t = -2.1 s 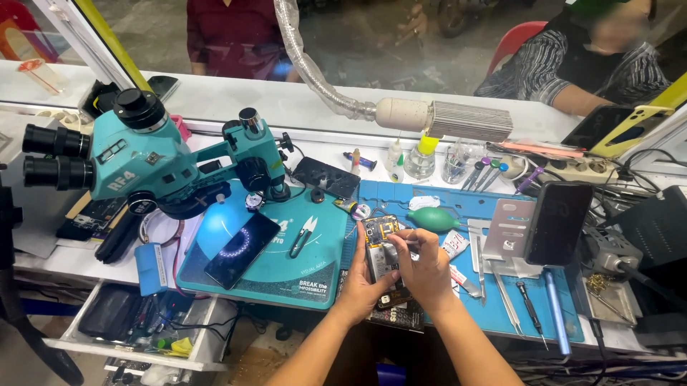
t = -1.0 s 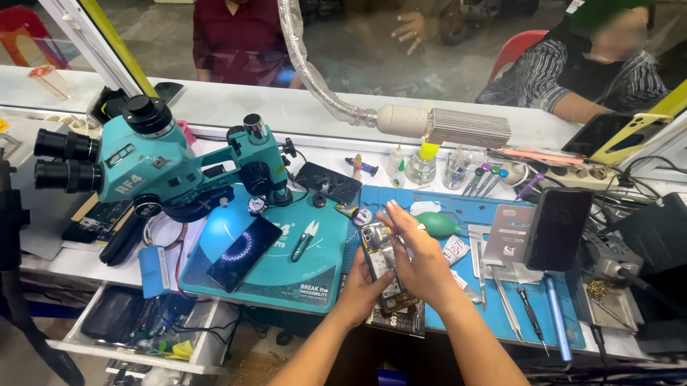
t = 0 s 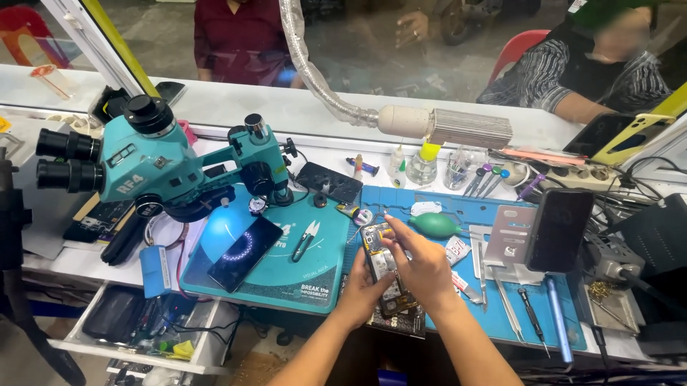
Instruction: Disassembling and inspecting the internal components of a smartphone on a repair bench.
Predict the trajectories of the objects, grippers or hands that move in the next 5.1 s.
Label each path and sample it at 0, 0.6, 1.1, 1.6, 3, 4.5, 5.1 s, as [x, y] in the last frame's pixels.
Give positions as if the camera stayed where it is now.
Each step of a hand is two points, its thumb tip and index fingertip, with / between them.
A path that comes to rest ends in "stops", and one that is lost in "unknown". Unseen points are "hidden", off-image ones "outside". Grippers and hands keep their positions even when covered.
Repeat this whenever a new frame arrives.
opened smartphone with exposed internals: [388, 267] [354, 263] [357, 262] [376, 262] [378, 261] [372, 256] [363, 257]
silver screwdriver with red cap: [395, 238] [426, 234] [418, 248] [440, 247] [428, 262] hidden [417, 258]
left hand: [395, 272]/[383, 239] [353, 268]/[331, 242] [353, 264]/[314, 244] [380, 260]/[384, 251] [384, 262]/[384, 241] [381, 266]/[372, 235] [371, 264]/[352, 233]
right hand: [389, 241]/[388, 220] [424, 233]/[430, 230] [415, 247]/[418, 243] [437, 241]/[449, 240] [416, 267]/[427, 248] [410, 270]/[406, 237] [408, 267]/[411, 240]

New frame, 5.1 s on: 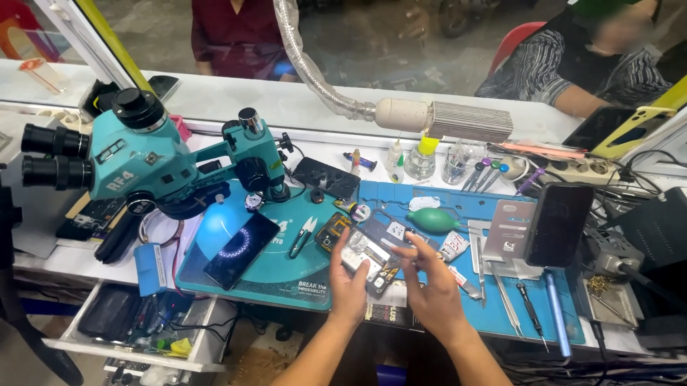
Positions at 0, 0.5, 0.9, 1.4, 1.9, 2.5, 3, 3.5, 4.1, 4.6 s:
opened smartphone with exposed internals: [360, 254] [353, 258] [364, 255] [369, 256] [374, 258] [383, 260] stops
silver screwdriver with red cap: [413, 255] [417, 253] [443, 247] [425, 252] [425, 253] [419, 241] [407, 238] stops
left hand: [367, 261]/[348, 230] [350, 265]/[335, 234] [369, 255]/[371, 245] [374, 255]/[379, 256] [386, 262]/[387, 262] [391, 271]/[363, 228] [392, 271]/[349, 226] [389, 272]/[377, 248] stops
right hand: [405, 264]/[407, 236] [416, 250]/[419, 248] [445, 242]/[453, 239] [425, 247]/[433, 243] [415, 253]/[431, 235] [413, 244]/[423, 235] [407, 246]/[407, 219] [408, 231]/[407, 212] [408, 233]/[409, 205] [407, 237]/[407, 214]

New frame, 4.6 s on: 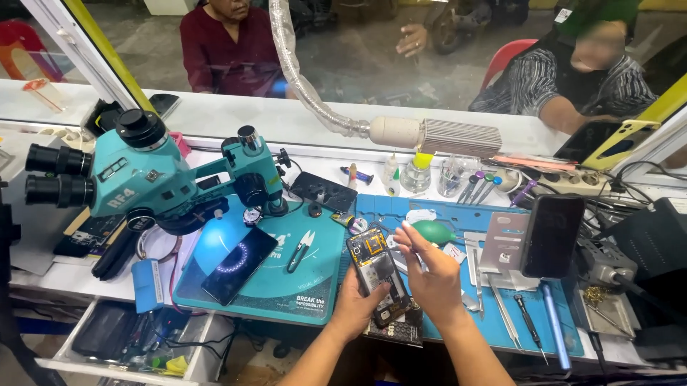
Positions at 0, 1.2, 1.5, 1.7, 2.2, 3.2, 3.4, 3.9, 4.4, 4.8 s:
opened smartphone with exposed internals: [379, 277] [329, 254] [325, 261] [326, 260] [331, 261] [382, 267] [382, 268] [383, 269] [394, 275] [395, 276]
silver screwdriver with red cap: [401, 246] [417, 314] [432, 267] [417, 260] [427, 248] [431, 255] [431, 255] [431, 264] [436, 240] [438, 234]
left hand: [389, 283]/[377, 256] [335, 256]/[320, 233] [330, 264]/[318, 242] [331, 261]/[319, 239] [335, 263]/[288, 230] [386, 267]/[386, 268] [385, 266]/[385, 269] [391, 269]/[392, 270] [402, 284]/[352, 240] [401, 285]/[358, 242]
right hand: [405, 249]/[404, 226] [404, 330]/[405, 311] [423, 261]/[418, 236] [406, 254]/[408, 230] [419, 247]/[427, 224] [428, 251]/[454, 225] [428, 252]/[456, 224] [423, 260]/[443, 242] [424, 237]/[441, 221] [428, 231]/[443, 214]

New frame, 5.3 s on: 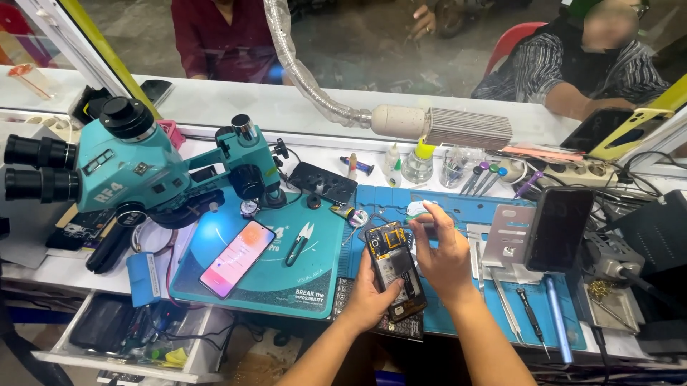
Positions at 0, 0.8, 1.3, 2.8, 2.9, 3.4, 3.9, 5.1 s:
opened smartphone with exposed internals: [395, 270] [395, 274] [393, 274] [390, 260] [406, 252] [465, 243] [413, 278] [396, 306]
silver screwdriver with red cap: [424, 225] [423, 217] [424, 222] [416, 261] [432, 256] [488, 257] [437, 276] [431, 275]
black patterned screen protector package: [392, 323] [392, 323] [392, 323] [392, 323] [392, 323] [347, 306] [398, 313] [378, 310]
left hand: [403, 279]/[387, 242] [402, 281]/[391, 252] [400, 281]/[387, 252] [341, 265]/[371, 231] [350, 251]/[357, 229] [381, 315]/[386, 302] [427, 341]/[429, 339] [409, 252]/[413, 239]
right hand: [413, 225]/[424, 206] [414, 216]/[422, 207] [417, 221]/[424, 209] [388, 284]/[408, 228] [400, 277]/[427, 224] [446, 270]/[479, 218] [416, 306]/[421, 242] [430, 280]/[430, 274]

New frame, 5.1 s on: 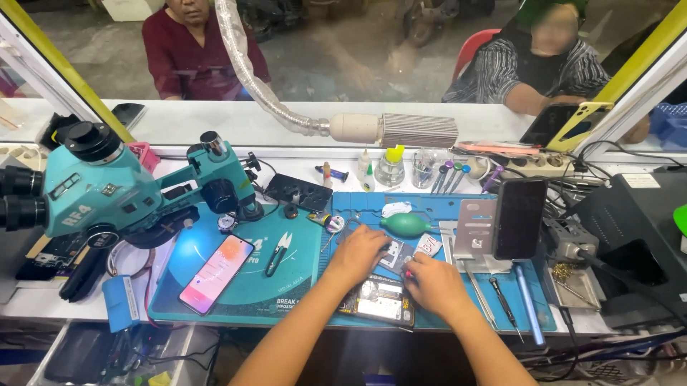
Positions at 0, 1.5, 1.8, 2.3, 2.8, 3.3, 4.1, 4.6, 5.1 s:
opened smartphone with exposed internals: [378, 301] [378, 301] [378, 301] [378, 301] [378, 301] [360, 298] [370, 293] stops
silver screwdriver with red cap: [409, 274] [418, 285] stops
green rubber air blower: [406, 224] [359, 284] [361, 283] [403, 264] [412, 220] [392, 224] stops
small black camera cover: hidden [302, 290] [305, 292] [340, 313] [336, 293] [339, 295] [340, 302] stops
left hand: [385, 253]/[389, 241] [288, 289]/[296, 278] [290, 290]/[298, 279] [350, 317]/[339, 304] [340, 307]/[338, 275] [336, 305]/[342, 263] [334, 318]/[334, 301] stops
right hand: [408, 279]/[408, 273] [398, 245]/[347, 274] [392, 245]/[352, 276] [435, 233]/[398, 250] [417, 204]/[427, 194] [352, 299]/[350, 287] [348, 311]/[350, 306] [353, 317]/[351, 308] [353, 314]/[359, 310]

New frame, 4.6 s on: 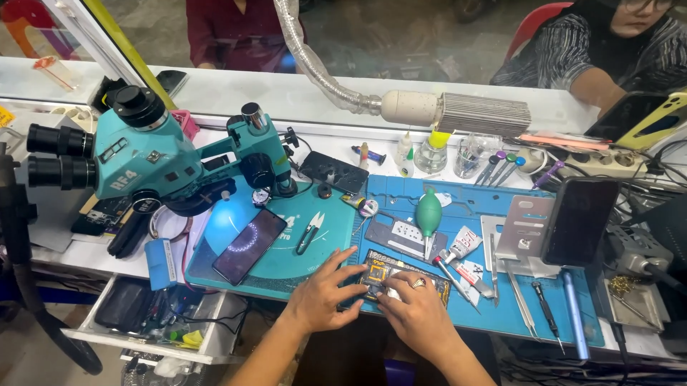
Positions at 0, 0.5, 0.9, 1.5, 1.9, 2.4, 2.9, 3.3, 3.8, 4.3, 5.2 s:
silver screwdriver with red cap: [452, 279] [452, 279] [442, 258] [447, 269] [468, 263] [467, 246] [466, 229] [465, 215] [464, 255] [465, 253] [453, 262]
green rubber air blower: [428, 213] [428, 213] [428, 213] [428, 213] [428, 213] [429, 209] [459, 198] [461, 197] [472, 211] stops
dark phone back cover with white label: [405, 237] [405, 237] [405, 237] [405, 237] [409, 238] [408, 234] [413, 228] [407, 202] stops
left hand: [363, 301]/[366, 291] [365, 300]/[366, 290] [365, 294]/[362, 280] [389, 313]/[384, 259] [368, 242]/[386, 237] [396, 247]/[397, 220] [399, 241]/[398, 214] [392, 214]/[391, 196] [373, 237]/[375, 234] [377, 221]/[385, 237] [397, 243]/[406, 249]
right hand: [381, 305]/[379, 295] [381, 302]/[387, 298] [447, 250]/[447, 250] [461, 287]/[455, 264] [453, 267]/[466, 241] [438, 215]/[451, 213] [455, 207]/[472, 196] [461, 210]/[471, 201] [462, 243]/[477, 242] [458, 248]/[487, 252] [446, 259]/[477, 268]

